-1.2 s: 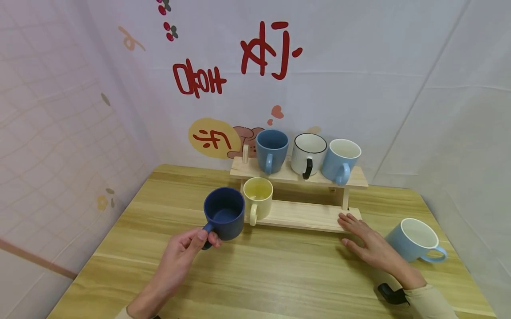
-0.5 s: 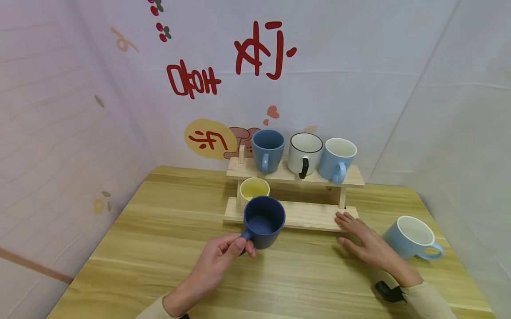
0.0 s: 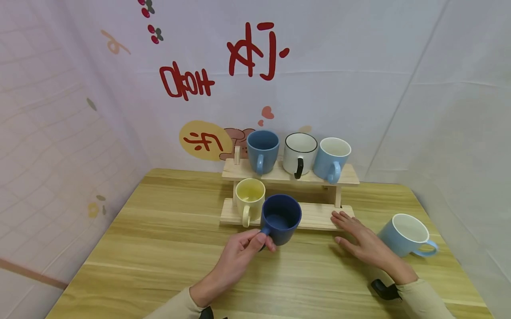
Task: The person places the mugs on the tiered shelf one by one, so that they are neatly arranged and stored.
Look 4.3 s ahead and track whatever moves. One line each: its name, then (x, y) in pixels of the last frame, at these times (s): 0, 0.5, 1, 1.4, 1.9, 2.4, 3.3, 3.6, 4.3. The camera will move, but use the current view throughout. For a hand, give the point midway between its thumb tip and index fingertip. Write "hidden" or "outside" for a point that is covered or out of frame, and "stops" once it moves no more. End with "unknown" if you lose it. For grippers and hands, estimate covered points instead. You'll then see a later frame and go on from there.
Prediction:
dark navy blue mug: (281, 219) (288, 211) (287, 202) stops
left hand: (269, 244) (284, 234) (289, 224) (290, 221) (291, 222) (278, 233) (282, 230) (253, 227) (231, 215)

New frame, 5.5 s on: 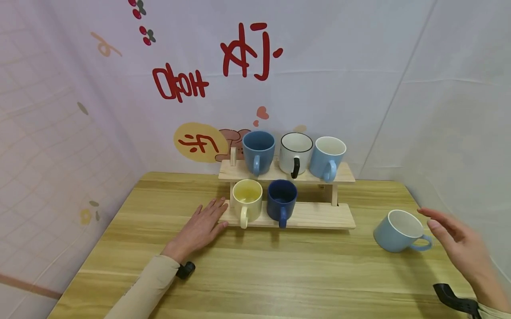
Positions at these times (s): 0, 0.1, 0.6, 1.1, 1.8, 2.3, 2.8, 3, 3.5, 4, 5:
wide light blue mug with white interior: (398, 231) (398, 231) (398, 231) (399, 231) (395, 235) (393, 231) (392, 220) (386, 215) (363, 209) (345, 206) (324, 205)
right hand: (429, 217) (433, 218) (437, 230) (430, 240) (416, 254) (415, 256) (414, 249) (407, 244) (381, 237) (358, 233) (330, 226)

